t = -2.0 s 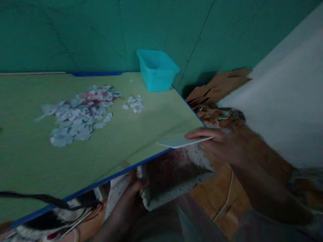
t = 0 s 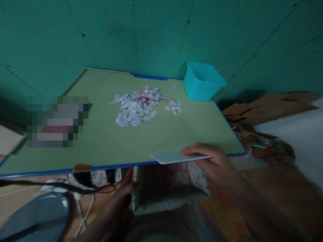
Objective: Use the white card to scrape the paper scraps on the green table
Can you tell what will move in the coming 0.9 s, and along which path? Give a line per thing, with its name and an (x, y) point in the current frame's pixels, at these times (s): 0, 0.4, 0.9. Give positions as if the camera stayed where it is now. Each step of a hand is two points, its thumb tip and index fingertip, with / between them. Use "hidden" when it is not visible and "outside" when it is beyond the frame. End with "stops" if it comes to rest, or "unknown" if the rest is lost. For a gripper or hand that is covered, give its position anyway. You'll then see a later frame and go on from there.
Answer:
white card: (178, 157) (177, 164) (181, 166)
right hand: (195, 159)/(182, 157) (196, 164)/(183, 163) (198, 165)/(188, 164)

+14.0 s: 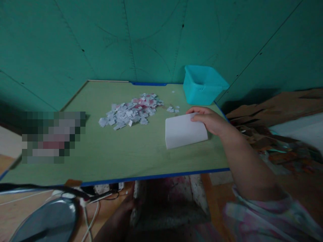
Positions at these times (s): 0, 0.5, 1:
white card: (186, 130) (184, 140) (180, 146)
right hand: (192, 120)/(187, 116) (189, 129)/(182, 123) (190, 137)/(182, 132)

